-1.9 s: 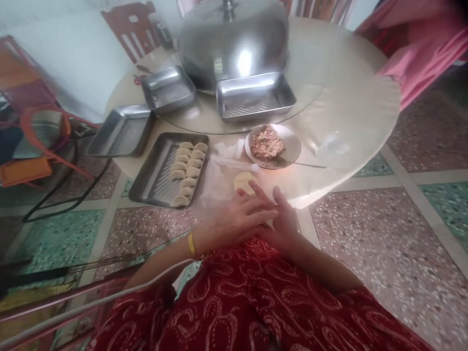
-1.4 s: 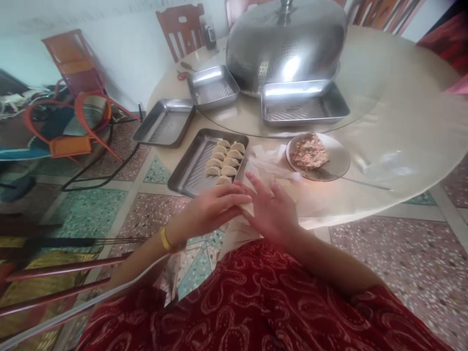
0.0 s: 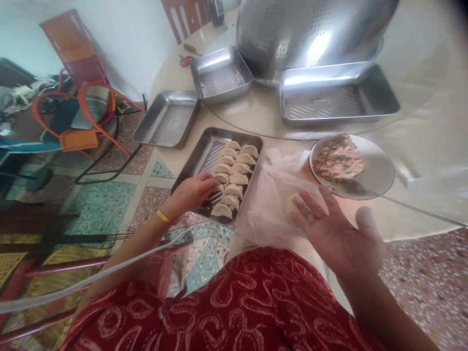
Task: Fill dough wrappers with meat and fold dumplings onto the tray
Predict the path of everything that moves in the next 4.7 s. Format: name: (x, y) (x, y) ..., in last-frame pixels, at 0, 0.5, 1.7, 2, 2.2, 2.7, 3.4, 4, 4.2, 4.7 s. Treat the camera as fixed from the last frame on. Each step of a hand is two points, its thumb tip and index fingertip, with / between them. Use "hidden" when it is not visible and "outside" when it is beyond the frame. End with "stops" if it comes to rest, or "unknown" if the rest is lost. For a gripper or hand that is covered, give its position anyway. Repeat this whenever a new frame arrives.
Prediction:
round dough wrapper: (295, 205) (295, 205) (295, 205) (295, 205) (295, 205) (295, 205) (308, 204) (311, 203) (312, 204) (306, 198)
left hand: (214, 187)/(218, 186) (210, 180)/(213, 177) (210, 191)/(213, 189) (211, 191)/(214, 186) (212, 191)/(214, 186) (207, 200)/(212, 192) (302, 221)/(302, 218) (305, 212)/(299, 217) (305, 212)/(300, 217) (311, 210)/(303, 209)
right hand: (366, 202)/(322, 187) (375, 205)/(330, 187) unknown

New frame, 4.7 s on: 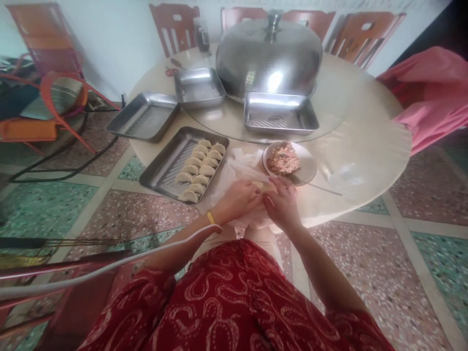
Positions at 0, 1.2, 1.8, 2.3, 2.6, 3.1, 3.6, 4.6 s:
round dough wrapper: (259, 186) (272, 192) (274, 195) (272, 198) (269, 199) stops
metal spoon: (313, 185) (313, 185) (312, 186) (313, 183) (319, 178) (314, 182) (306, 185) (309, 184)
left hand: (261, 195)/(257, 196) (252, 175)/(284, 177) (268, 180)/(284, 177) (267, 185)/(280, 180) (264, 186)/(275, 181) stops
right hand: (265, 195)/(261, 196) (277, 227)/(272, 217) (327, 186)/(323, 178) (318, 183)/(314, 186) (327, 179)/(321, 177) (314, 183)/(306, 185) (304, 185)/(297, 186) (313, 187)/(304, 188)

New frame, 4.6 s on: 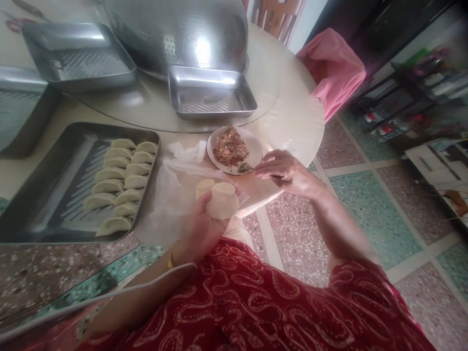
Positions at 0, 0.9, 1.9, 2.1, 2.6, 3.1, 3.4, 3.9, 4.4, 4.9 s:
round dough wrapper: (222, 201) (234, 199) (229, 195) (233, 197) (233, 198) (234, 201) stops
metal spoon: (257, 171) (255, 162) (267, 189) (265, 196) (271, 181) (256, 159) (247, 157) (251, 157) (259, 159) (250, 157)
left hand: (214, 189)/(226, 180) (224, 185)/(240, 185) (213, 182)/(235, 176) (215, 181)/(239, 178) (216, 183)/(240, 183) (223, 185)/(240, 184) (221, 186)/(241, 187) stops
right hand: (261, 174)/(253, 178) (265, 153)/(261, 159) (288, 196)/(278, 191) (280, 205)/(275, 203) (288, 187)/(281, 185) (262, 156)/(256, 167) (255, 160)/(247, 165) (258, 159)/(250, 165) (264, 168)/(255, 170) (255, 166)/(249, 165)

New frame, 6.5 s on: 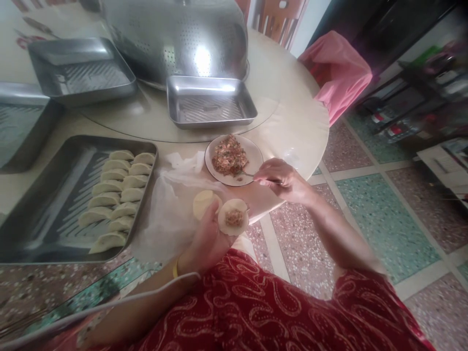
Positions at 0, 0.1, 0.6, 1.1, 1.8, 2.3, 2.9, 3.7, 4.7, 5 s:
round dough wrapper: (233, 216) (234, 217) (235, 217) (241, 202) (239, 208) (238, 213) (233, 212) (245, 213) (247, 221) (244, 218)
metal spoon: (252, 175) (256, 178) (258, 171) (267, 184) (278, 213) (271, 220) (261, 172) (252, 164) stops
left hand: (220, 201)/(241, 200) (220, 201)/(241, 201) (224, 200)/(242, 199) (227, 185)/(245, 179) (222, 193)/(244, 188) (222, 195)/(248, 195) (217, 197)/(239, 192) (227, 193)/(252, 191) (228, 195)/(260, 194) (223, 193)/(260, 194)
right hand: (258, 183)/(252, 185) (260, 184)/(255, 186) (264, 178)/(258, 180) (279, 183)/(272, 188) (296, 218)/(284, 216) (291, 227)/(283, 227) (274, 169)/(268, 170) (298, 160)/(287, 155) (278, 226)/(251, 198) (285, 230)/(258, 200)

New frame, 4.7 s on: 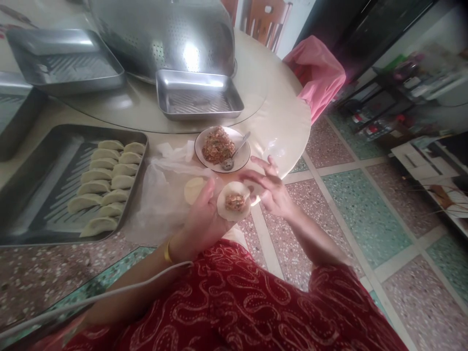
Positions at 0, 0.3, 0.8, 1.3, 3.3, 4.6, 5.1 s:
round dough wrapper: (234, 201) (231, 198) (231, 195) (234, 197) (232, 189) (232, 185) (235, 187)
left hand: (216, 177)/(246, 178) (212, 175)/(246, 177) (206, 172)/(244, 174) (210, 171)/(248, 176) (206, 170)/(243, 170) (202, 163)/(242, 166) (206, 166)/(240, 165)
right hand: (260, 199)/(237, 178) (266, 202)/(243, 180) (261, 210)/(249, 190) (248, 199)/(248, 203) (280, 173)/(272, 160) (254, 214)/(244, 204) (239, 216)/(230, 212)

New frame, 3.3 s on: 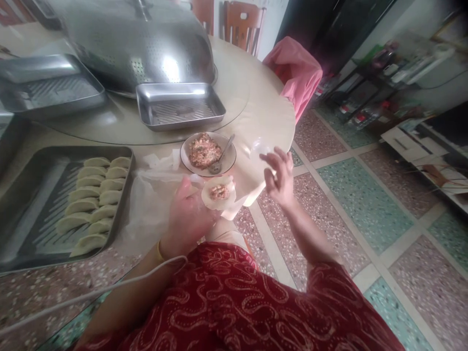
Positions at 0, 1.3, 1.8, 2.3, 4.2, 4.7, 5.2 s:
left hand: (190, 177)/(227, 172) (184, 171)/(226, 169) (188, 173)/(224, 167) (195, 175)/(228, 168) (188, 175)/(222, 165) (181, 172)/(220, 170) (183, 173)/(223, 171)
right hand: (265, 171)/(255, 159) (242, 214)/(231, 206) (230, 218)/(220, 215) (246, 213)/(228, 199) (224, 227)/(210, 214) (237, 219)/(226, 214) (245, 209)/(232, 192)

